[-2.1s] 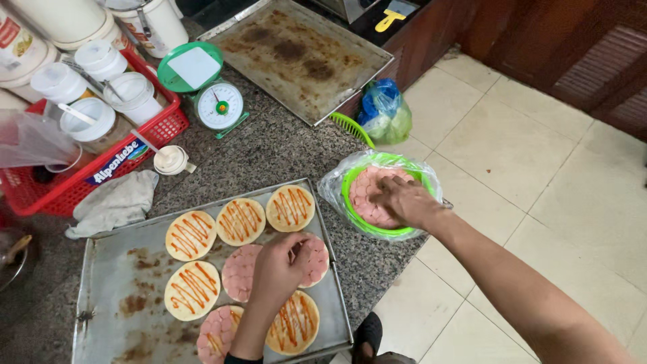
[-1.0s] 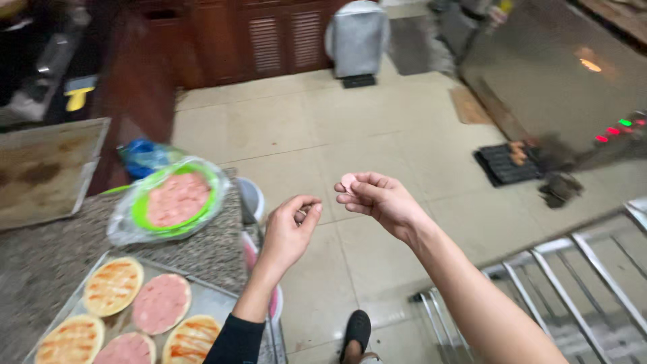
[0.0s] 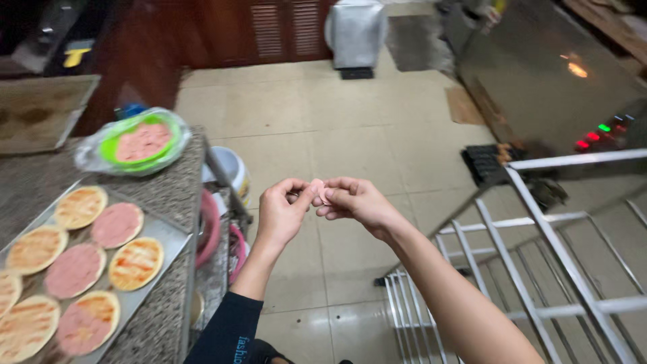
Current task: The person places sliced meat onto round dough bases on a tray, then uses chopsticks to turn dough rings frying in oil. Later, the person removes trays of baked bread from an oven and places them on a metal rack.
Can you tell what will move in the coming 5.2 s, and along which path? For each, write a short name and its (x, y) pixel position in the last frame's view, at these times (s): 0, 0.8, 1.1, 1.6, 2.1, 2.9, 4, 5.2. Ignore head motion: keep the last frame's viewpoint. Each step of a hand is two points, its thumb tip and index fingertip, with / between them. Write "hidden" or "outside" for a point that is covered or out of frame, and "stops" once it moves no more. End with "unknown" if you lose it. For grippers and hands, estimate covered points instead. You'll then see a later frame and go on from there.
bunch of pink meat slices: (317, 190) (130, 250) (121, 277) (133, 279) (125, 301) (139, 303) (121, 305) (112, 321)
left hand: (316, 184)/(311, 188) (26, 342)/(32, 346) (58, 358)/(61, 362) (97, 338)/(97, 344) (81, 327)/(81, 333) (101, 340)/(95, 345) (54, 348)/(56, 357) (68, 355)/(68, 360)
right hand: (328, 187)/(318, 186) (120, 248)/(124, 255) (111, 274)/(113, 280) (122, 277)/(126, 284) (115, 295)/(116, 304) (126, 300)/(127, 300) (112, 294)/(113, 305) (102, 307)/(106, 321)

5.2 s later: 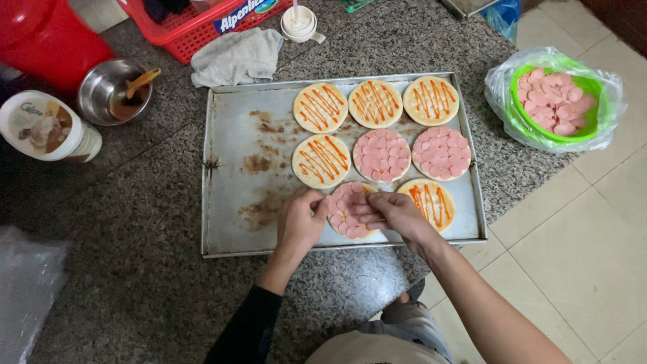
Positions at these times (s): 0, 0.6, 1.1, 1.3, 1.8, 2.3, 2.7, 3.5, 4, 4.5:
bunch of pink meat slices: (358, 203) (343, 201) (343, 201) (343, 201) (343, 201) (343, 201) hidden hidden hidden hidden
light gray cloth: (237, 57) (237, 57) (237, 57) (237, 57) (224, 47) outside outside outside outside outside
left hand: (329, 202)/(323, 202) (340, 214)/(334, 217) (343, 184)/(348, 155) (279, 111)/(272, 80) (262, 62)/(243, 35) outside outside outside outside outside
right hand: (372, 196)/(359, 203) (388, 195)/(388, 208) (366, 109)/(328, 120) (354, 73)/(329, 76) (379, 52)/(361, 66) (410, 28)/(394, 22) outside outside outside outside

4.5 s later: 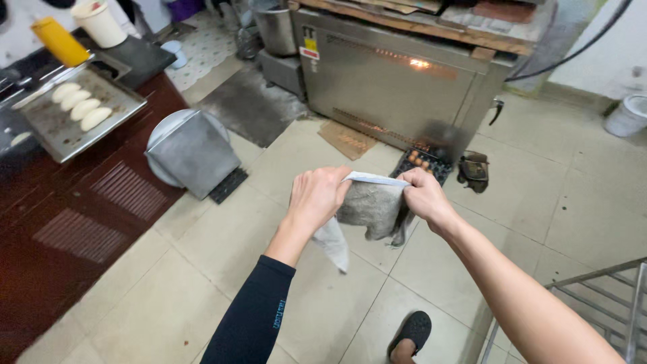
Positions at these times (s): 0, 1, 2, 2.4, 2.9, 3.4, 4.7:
light gray cloth: (364, 209) (604, 108) outside outside outside (643, 82) (484, 209)
left hand: (351, 180)/(346, 175) (640, 72)/(646, 71) outside outside outside outside (491, 178)/(481, 177)
right hand: (405, 191)/(392, 189) outside outside outside outside outside/(644, 50) (507, 139)/(505, 125)

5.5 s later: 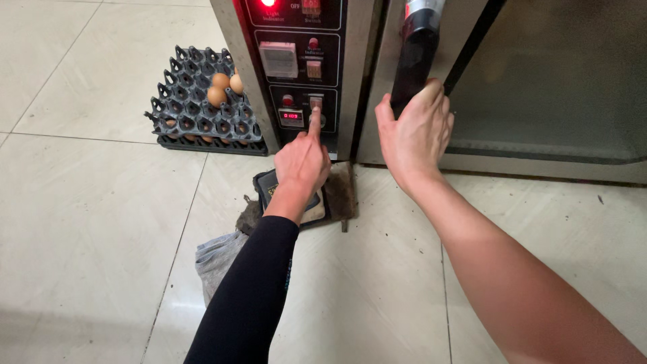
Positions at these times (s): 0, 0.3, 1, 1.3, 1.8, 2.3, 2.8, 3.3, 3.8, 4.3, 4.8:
steel oven door with glass window and black handle: (536, 76) (536, 76) (595, 71) (627, 56) outside (639, 36) outside outside hidden hidden hidden
left hand: (320, 148)/(313, 104) (312, 148)/(314, 102) (318, 232)/(316, 219) (309, 249)/(313, 230) (333, 226)/(333, 207) (338, 198)/(340, 175) (510, 189)/(452, 217) unknown
right hand: (386, 98)/(422, 86) (386, 99)/(421, 88) (439, 126)/(468, 68) (469, 142)/(481, 74) (491, 139)/(528, 89) (444, 166)/(489, 142) outside outside outside outside outside

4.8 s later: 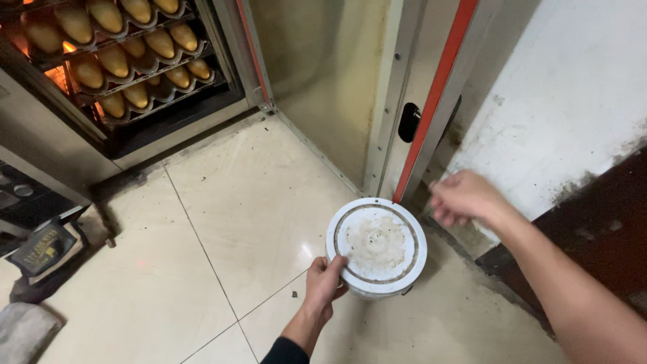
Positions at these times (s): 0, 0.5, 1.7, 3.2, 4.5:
light gray cloth: (25, 334) (25, 334) (130, 281) (158, 255) (103, 202)
black pot holder with yellow print: (45, 250) (45, 250) (45, 250) (98, 223) (50, 245)
small white lidded bucket: (376, 248) (417, 272) hidden hidden hidden
left hand: (344, 259)/(336, 266) (372, 287)/(357, 272) (136, 301)/(141, 289) (81, 247)/(82, 226) (32, 241)/(49, 229)
right hand: (432, 186)/(435, 206) (348, 199)/(343, 209) (140, 280)/(158, 278) (172, 237)/(174, 242) (95, 183)/(89, 187)

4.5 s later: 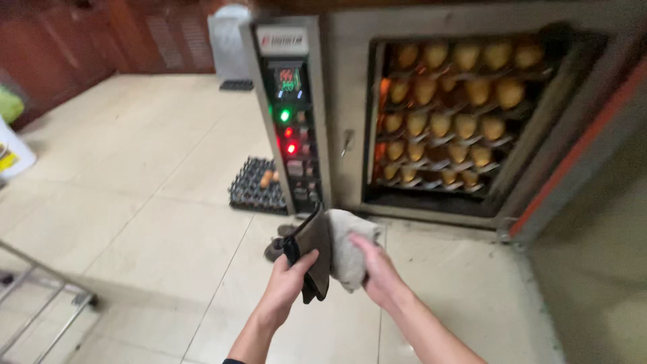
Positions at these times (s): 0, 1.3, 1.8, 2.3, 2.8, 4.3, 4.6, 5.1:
light gray cloth: (351, 246) (459, 93) (461, 97) (488, 113) (564, 127) (592, 105) (580, 113) (631, 142)
black pot holder with yellow print: (311, 253) (345, 203) (377, 178) (421, 147) (421, 139) (395, 171) (387, 174) (385, 194)
perforated tray of baked bread rolls: (460, 58) (458, 90) (461, 88) (468, 89) (469, 94) (457, 116) (451, 118) (464, 130)
left hand: (314, 251)/(319, 246) (337, 206)/(336, 202) (366, 180)/(365, 181) (410, 146)/(416, 138) (423, 143)/(421, 143) (396, 168)/(393, 164) (393, 171)/(387, 165) (390, 191)/(381, 183)
right hand: (355, 234)/(345, 229) (480, 109)/(471, 100) (485, 126)/(473, 114) (500, 156)/(486, 144) (594, 188)/(565, 174) (575, 111)/(556, 120) (545, 120)/(526, 136) (559, 139)/(542, 158)

